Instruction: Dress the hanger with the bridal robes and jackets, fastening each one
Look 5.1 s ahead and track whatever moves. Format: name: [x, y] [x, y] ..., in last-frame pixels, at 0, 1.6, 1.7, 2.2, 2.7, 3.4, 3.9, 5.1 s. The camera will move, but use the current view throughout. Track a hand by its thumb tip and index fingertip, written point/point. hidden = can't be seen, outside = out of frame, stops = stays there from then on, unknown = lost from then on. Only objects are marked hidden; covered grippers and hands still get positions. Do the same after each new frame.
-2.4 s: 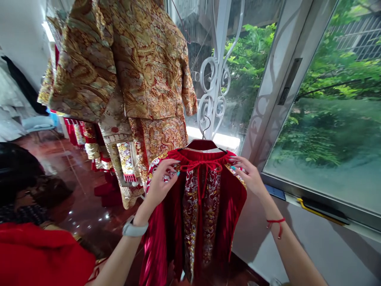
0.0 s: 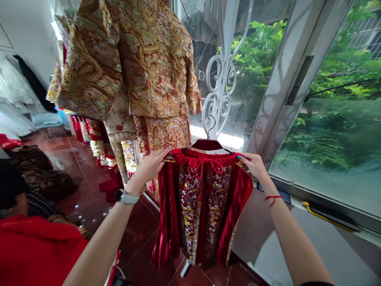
red embroidered pleated skirt: [204, 205] [201, 212] [202, 212] [199, 201] [199, 209] [197, 205] [194, 208] [201, 215]
left hand: [162, 161]/[172, 149] [177, 194]/[173, 183] [187, 193]/[180, 183] [161, 185]/[159, 181] [169, 190]/[166, 189] [155, 167]/[162, 150] [162, 168]/[163, 149] [162, 174]/[158, 159]
right hand: [239, 156]/[234, 155] [240, 194]/[251, 184] [231, 198]/[234, 191] [241, 193]/[241, 190] [248, 194]/[259, 191] [237, 157]/[232, 158] [235, 166]/[237, 152] [251, 182]/[253, 167]

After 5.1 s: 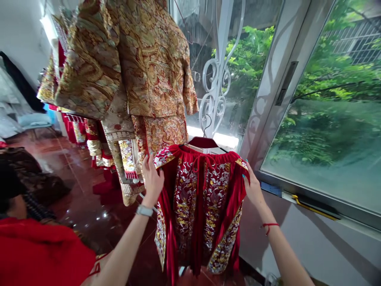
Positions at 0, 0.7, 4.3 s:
red embroidered pleated skirt: [199, 208] [197, 197] [206, 199]
red embroidered bridal jacket: [43, 254] [43, 254] [133, 229]
left hand: [161, 171]/[157, 157] [164, 181]/[162, 180] [106, 166]/[112, 165]
right hand: [245, 176]/[247, 163] [231, 193]/[230, 199] [230, 168]/[235, 149]

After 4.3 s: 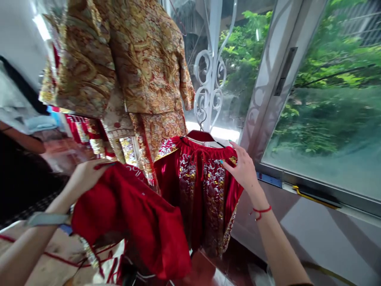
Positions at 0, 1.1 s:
red embroidered bridal jacket: [134, 218] [151, 180]
left hand: [107, 163]/[112, 162] [162, 136]/[165, 139]
right hand: [225, 160]/[230, 142] [228, 154]/[221, 146]

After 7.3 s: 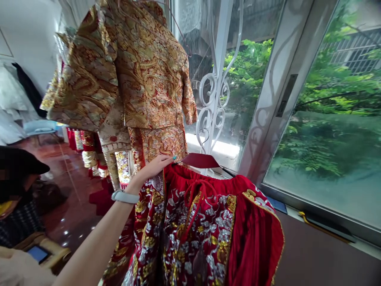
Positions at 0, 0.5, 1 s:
red embroidered bridal jacket: hidden [162, 224] [260, 206]

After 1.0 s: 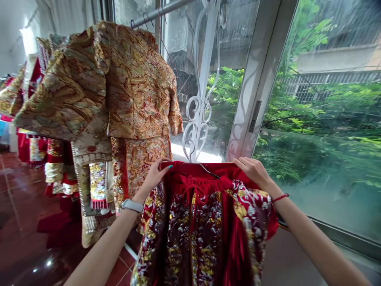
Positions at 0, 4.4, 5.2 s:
red embroidered bridal jacket: [238, 211] [182, 231] [166, 224]
left hand: [172, 166]/[171, 162] [137, 173]/[142, 162] [175, 242]/[173, 219]
right hand: [236, 166]/[234, 162] [228, 196]/[218, 196] [197, 226]/[203, 209]

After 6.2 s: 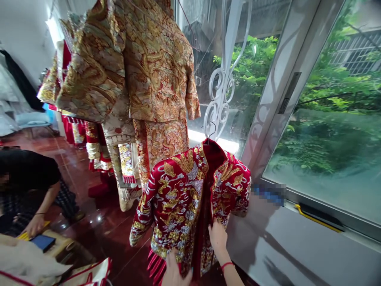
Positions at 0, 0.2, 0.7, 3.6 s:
red embroidered bridal jacket: [190, 207] [193, 203] [195, 213] [195, 215]
left hand: [187, 248]/[184, 234] [182, 226]/[179, 218] [187, 251]/[190, 238] outside/[190, 275]
right hand: [213, 225]/[213, 221] [216, 236]/[212, 231] [201, 252]/[194, 246] outside

